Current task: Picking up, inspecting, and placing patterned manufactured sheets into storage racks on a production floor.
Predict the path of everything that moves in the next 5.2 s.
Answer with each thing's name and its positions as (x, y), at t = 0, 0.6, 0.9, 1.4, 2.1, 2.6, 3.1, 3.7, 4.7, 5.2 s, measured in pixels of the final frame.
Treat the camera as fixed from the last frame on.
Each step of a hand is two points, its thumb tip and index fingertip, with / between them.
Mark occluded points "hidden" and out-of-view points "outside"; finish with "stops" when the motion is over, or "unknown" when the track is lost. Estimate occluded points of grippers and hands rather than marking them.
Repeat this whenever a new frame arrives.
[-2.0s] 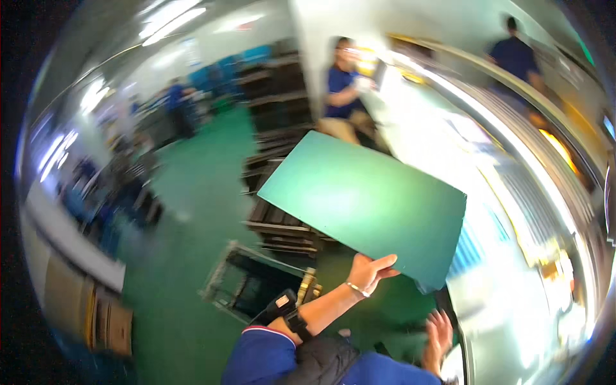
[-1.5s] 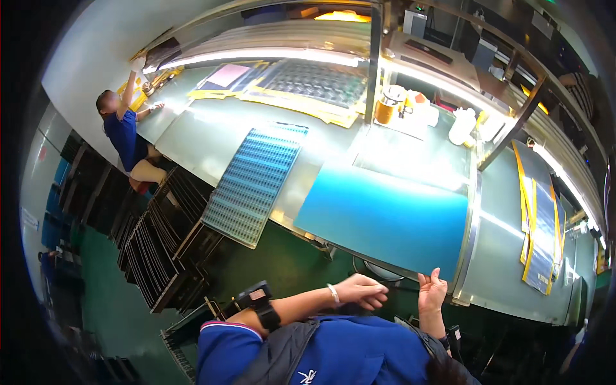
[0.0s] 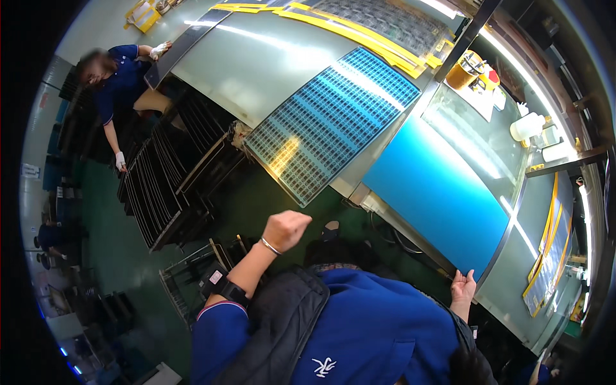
blue rectangular panel: (441, 195) (443, 202) (454, 226) (442, 189) (453, 203) stops
transparent film with black pattern: (329, 123) (329, 123) (329, 123) (329, 123) (329, 123) (329, 123) (326, 122) (336, 119) (411, 127) (406, 221)
left hand: (306, 221)/(309, 220) (323, 208)/(326, 181) (382, 174)/(389, 160) (329, 199)/(334, 165) (312, 207)/(317, 185) (309, 209)/(302, 180) (294, 212)/(302, 195) (311, 204)/(314, 197) (327, 137)/(321, 122) (331, 189)/(334, 187)
right hand: (474, 269)/(469, 266) (485, 278)/(483, 275) (510, 289)/(509, 282) (435, 229)/(449, 212) (370, 131)/(367, 118) (366, 150)/(357, 121) (366, 152)/(358, 124) (376, 154)/(369, 125) (429, 180)/(417, 168) (436, 293)/(437, 296)

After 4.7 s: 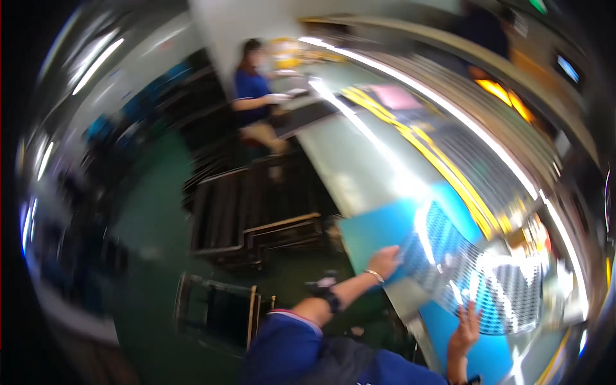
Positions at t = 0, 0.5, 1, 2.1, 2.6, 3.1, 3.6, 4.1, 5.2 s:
transparent film with black pattern: (467, 274) (426, 345) (464, 336) (465, 341) (456, 339) stops
left hand: (402, 262)/(402, 247) (389, 302)/(390, 301) (419, 300)/(436, 297) (410, 303)/(437, 299) (406, 299)/(431, 296) (405, 299)/(430, 296) (405, 300)/(426, 295) (461, 285)/(469, 270) (458, 282)/(466, 261)
right hand: (465, 318)/(460, 307) outside outside outside (499, 371)/(506, 364) (499, 369)/(506, 362) (500, 366)/(509, 361) (498, 366)/(508, 363) (457, 370)/(476, 356)

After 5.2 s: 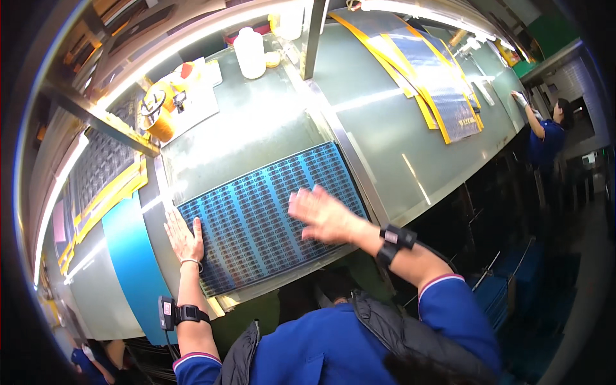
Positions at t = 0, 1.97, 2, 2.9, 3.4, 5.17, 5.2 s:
blue rectangular panel: (269, 219) (125, 337) (117, 343) (158, 308) (162, 316) (188, 314) (187, 319)
blue rectangular panel: (138, 269) (234, 211) (235, 213) (231, 231) stops
transparent film with black pattern: (269, 219) (127, 324) (118, 330) (160, 297) (165, 305) (175, 303) (175, 304)
left hand: (194, 219)/(172, 208) (164, 379)/(158, 376) outside (211, 341)/(210, 339) (223, 351)/(215, 346) (198, 342)/(192, 336) (199, 345)/(193, 338)
right hand: (306, 237)/(293, 207) (283, 222)/(276, 198) (279, 236)/(267, 214) (237, 342)/(219, 341) (240, 344)/(226, 342) (224, 331)/(221, 327) (225, 327)/(222, 324)

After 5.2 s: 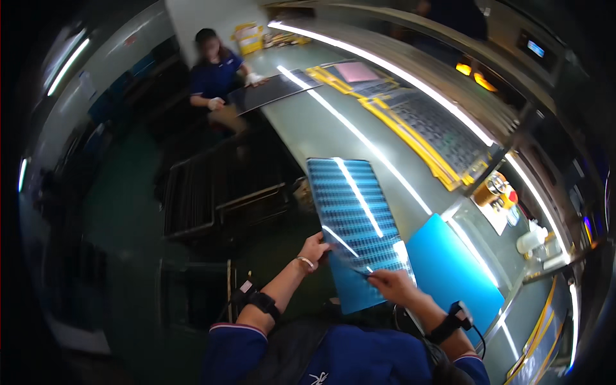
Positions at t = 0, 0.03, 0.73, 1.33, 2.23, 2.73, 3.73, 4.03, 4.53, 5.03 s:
blue rectangular panel: (359, 236) (353, 234) (152, 298) (169, 294) (180, 296) hidden hidden hidden hidden hidden
transparent film with black pattern: (356, 219) (349, 217) (407, 197) (418, 203) (417, 205) (401, 210) (403, 233) (410, 258) (465, 296) (443, 293)
left hand: (334, 244)/(335, 237) (331, 244)/(332, 237) (168, 312)/(163, 308) (177, 301)/(167, 295) (181, 300)/(171, 300) (197, 267)/(197, 267) (324, 292)/(338, 272) (355, 294)/(371, 286) (412, 271)/(412, 265) (379, 260)/(386, 249)
right hand: (374, 278)/(373, 274) (374, 278)/(371, 274) (457, 227)/(455, 227) (459, 235)/(456, 237) (459, 235)/(455, 238) (443, 254)/(440, 255) (424, 297)/(427, 295) (419, 322)/(418, 319) (492, 356)/(490, 352) (459, 350)/(461, 349)

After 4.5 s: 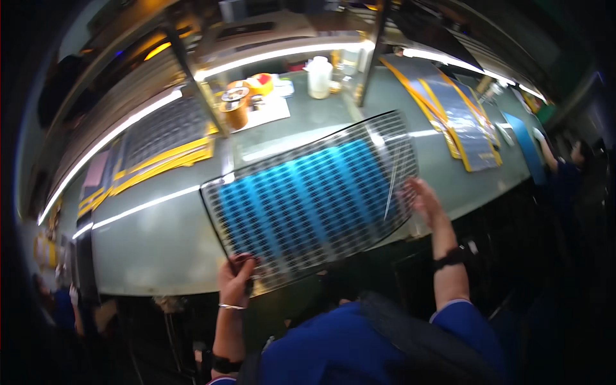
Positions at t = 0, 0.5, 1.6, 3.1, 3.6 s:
transparent film with black pattern: (313, 202) (303, 219) (305, 202) (311, 202) (310, 203)
left hand: (250, 261)/(246, 256) (236, 279)/(231, 263) (250, 264)/(245, 238) unknown
right hand: (414, 182)/(408, 179) (383, 217)/(384, 211) (392, 187)/(393, 180) (393, 186)/(393, 179) (368, 158)/(367, 144)

